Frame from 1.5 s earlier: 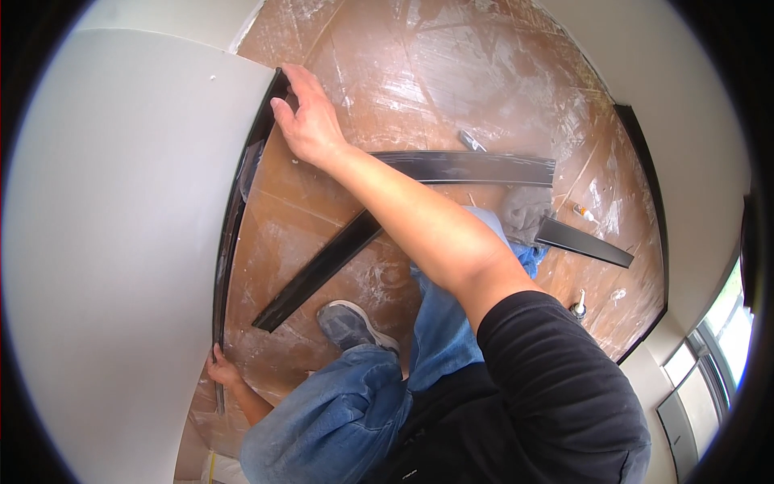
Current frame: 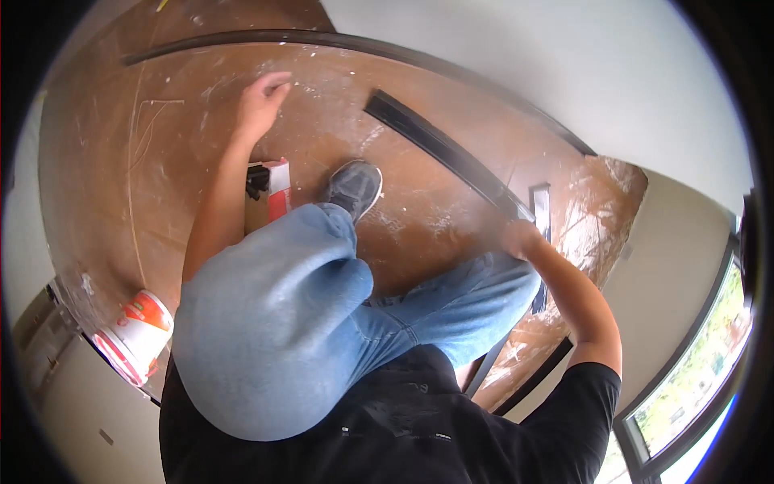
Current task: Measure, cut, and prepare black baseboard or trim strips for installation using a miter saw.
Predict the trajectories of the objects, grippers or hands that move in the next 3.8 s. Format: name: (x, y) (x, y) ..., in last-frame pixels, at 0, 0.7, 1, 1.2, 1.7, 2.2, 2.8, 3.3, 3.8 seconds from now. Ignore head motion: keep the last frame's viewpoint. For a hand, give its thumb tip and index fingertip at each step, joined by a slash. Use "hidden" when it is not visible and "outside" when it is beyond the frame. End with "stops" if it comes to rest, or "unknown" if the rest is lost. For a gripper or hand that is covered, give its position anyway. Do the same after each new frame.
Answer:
long black baseboard strip: (375, 47) (375, 47) (375, 47) (375, 47) (353, 40) (372, 49) stops
torn red and white cardboard box: (269, 194) (251, 202) (241, 193) (201, 177) (189, 178) stops
left hand: (286, 85)/(286, 76) (307, 213)/(305, 211) (278, 202)/(278, 197) (238, 178)/(239, 174) (320, 47)/(311, 28) (326, 38)/(321, 24) stops
right hand: (505, 242)/(507, 243) (514, 237)/(523, 240) (507, 240)/(518, 240) (501, 241)/(507, 238) (374, 58)/(379, 62) (349, 43)/(356, 36) stops

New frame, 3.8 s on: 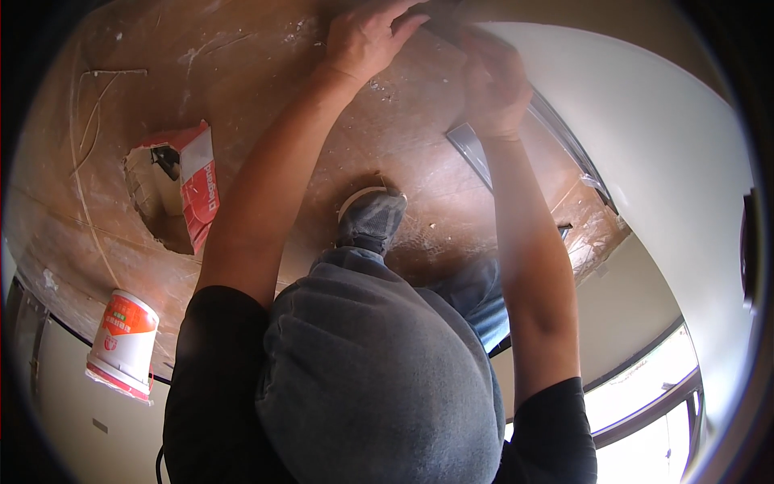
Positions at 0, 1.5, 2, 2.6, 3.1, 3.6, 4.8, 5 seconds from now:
long black baseboard strip: (443, 31) (444, 33) (433, 24) (415, 51) (318, 30) (346, 85) (348, 128) (381, 139)
torn red and white cardboard box: (172, 186) (172, 186) (172, 186) (172, 186) (172, 186) (100, 177) hidden hidden
red pencil: hidden hidden (500, 122) (483, 108) (501, 187) (515, 289) (404, 384) (361, 373)
left hand: (425, 17)/outside (425, 21)/outside (407, 13)/outside (388, 44)/(384, 30) (305, 162)/(305, 137) (158, 172)/(156, 159) outside outside
right hand: (467, 53)/(477, 42) (477, 66)/(483, 59) (505, 120)/(504, 89) (487, 106)/(494, 87) (497, 167)/(500, 167) (517, 268)/(521, 266) (410, 374)/(413, 377) (362, 370)/(366, 371)

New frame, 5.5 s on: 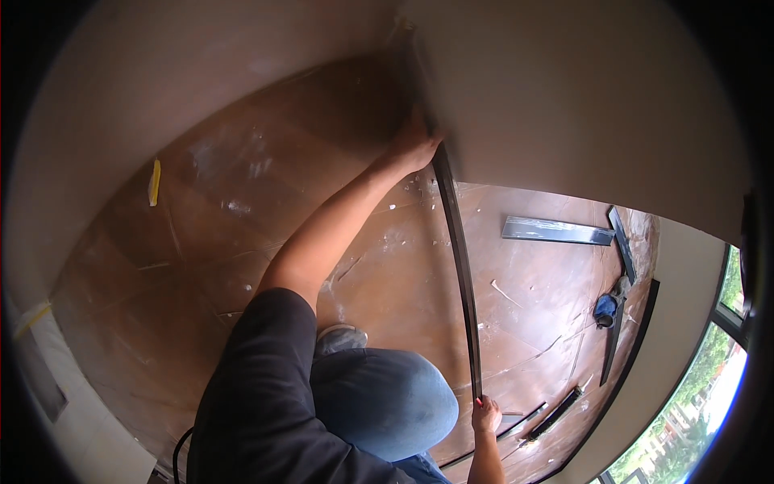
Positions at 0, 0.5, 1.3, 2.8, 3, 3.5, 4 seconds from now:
long black baseboard strip: (460, 248) (461, 246) (466, 243) (455, 206) (455, 197) stops
red pencil: (479, 402) (476, 394) (480, 391) (494, 237) (490, 228) (484, 222) (485, 224)
right hand: (477, 399)/(480, 399) (473, 391)/(476, 394) (478, 387)/(480, 390) (470, 207)/(473, 204) (468, 196)/(474, 198) stops

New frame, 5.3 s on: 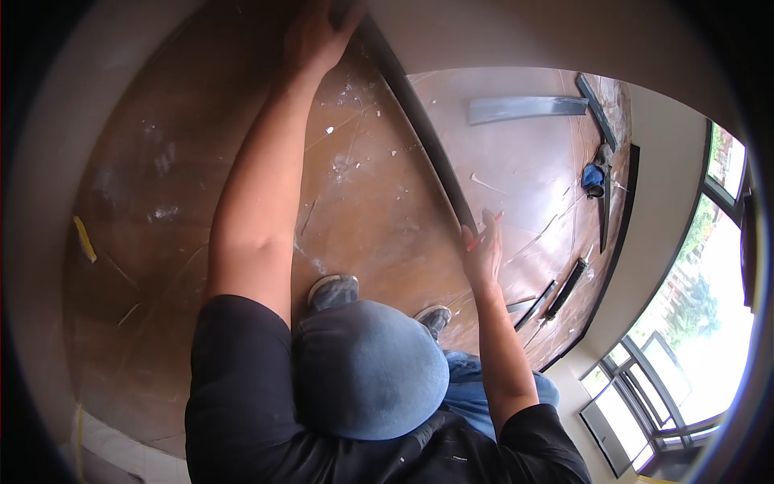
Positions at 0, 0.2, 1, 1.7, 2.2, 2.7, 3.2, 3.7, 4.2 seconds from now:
long black baseboard strip: (429, 145) (417, 150) (481, 255) (440, 210) (482, 210) (486, 199) (537, 217) stops
red pencil: (473, 243) (467, 269) (512, 281) (449, 211) (489, 209) (526, 243) (524, 240) (553, 284) hidden
left hand: (358, 11)/outside (335, 6)/outside (402, 214)/(416, 209) (347, 203)/(354, 191) (347, 197)/(358, 176) (346, 196)/(354, 166) (518, 184)/(514, 174) (529, 166)/(519, 161) (530, 168)/(521, 165)
right hand: (471, 229)/(483, 212) (467, 264)/(469, 254) (511, 286)/(513, 278) (447, 221)/(450, 212) (483, 210)/(493, 197) (532, 241)/(539, 244) (528, 236)/(533, 238) (559, 273)/(556, 281) (531, 313)/(520, 330)

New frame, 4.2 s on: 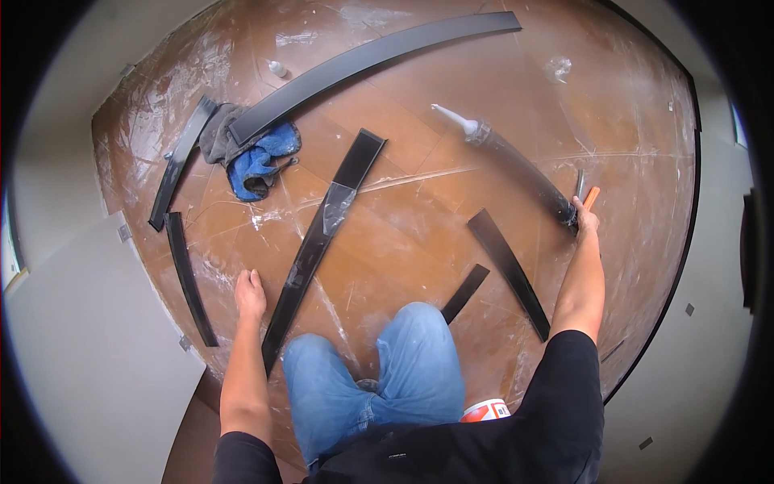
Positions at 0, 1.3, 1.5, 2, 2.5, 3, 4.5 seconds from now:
long black baseboard strip: (305, 266) (305, 266) (305, 266) (305, 266) (305, 266) (289, 321) (289, 324)
short black baseboard piece: (178, 161) (167, 174) (145, 168) (153, 218) (264, 384) (271, 357) (277, 348)
red pencil: hidden (237, 56) (240, 61) (239, 58) (255, 102) hidden hidden
left hand: (254, 271)/(253, 279) (169, 188)/(159, 184) (146, 182)/(143, 183) (158, 255)/(158, 250) (272, 389)/(268, 391) (276, 362)/(267, 356) (278, 358)/(269, 350)
right hand: (572, 198)/(589, 220) (226, 61)/(234, 54) (228, 67)/(236, 58) (228, 64)/(236, 55) (229, 104)/(239, 100) (434, 337)/(454, 321) (494, 414)/(512, 404)

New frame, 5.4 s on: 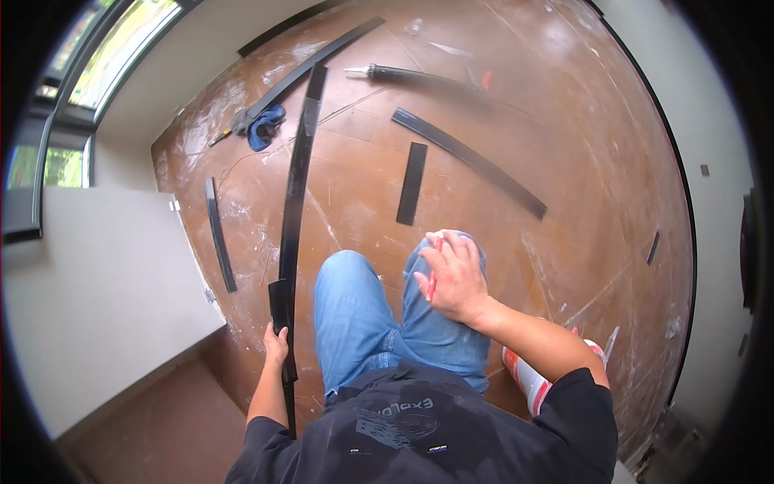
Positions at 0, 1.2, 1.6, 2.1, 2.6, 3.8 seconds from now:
long black baseboard strip: (289, 242) (548, 109) (626, 126) (686, 230) (692, 306) (677, 408)
short black baseboard piece: (282, 321) (553, 161) (658, 149) (713, 234) (713, 296) (688, 408)
left hand: (285, 327)/(279, 320) (548, 214)/(536, 187) (663, 174)/(649, 149) (714, 246)/(708, 233) (714, 295)/(712, 291) (688, 409)/(689, 405)
right hand: (420, 277)/(426, 253) (650, 374)/(648, 375) (608, 429)/(601, 436) (688, 378)/(685, 379) (654, 421)/(650, 422) (634, 458)/(629, 459)

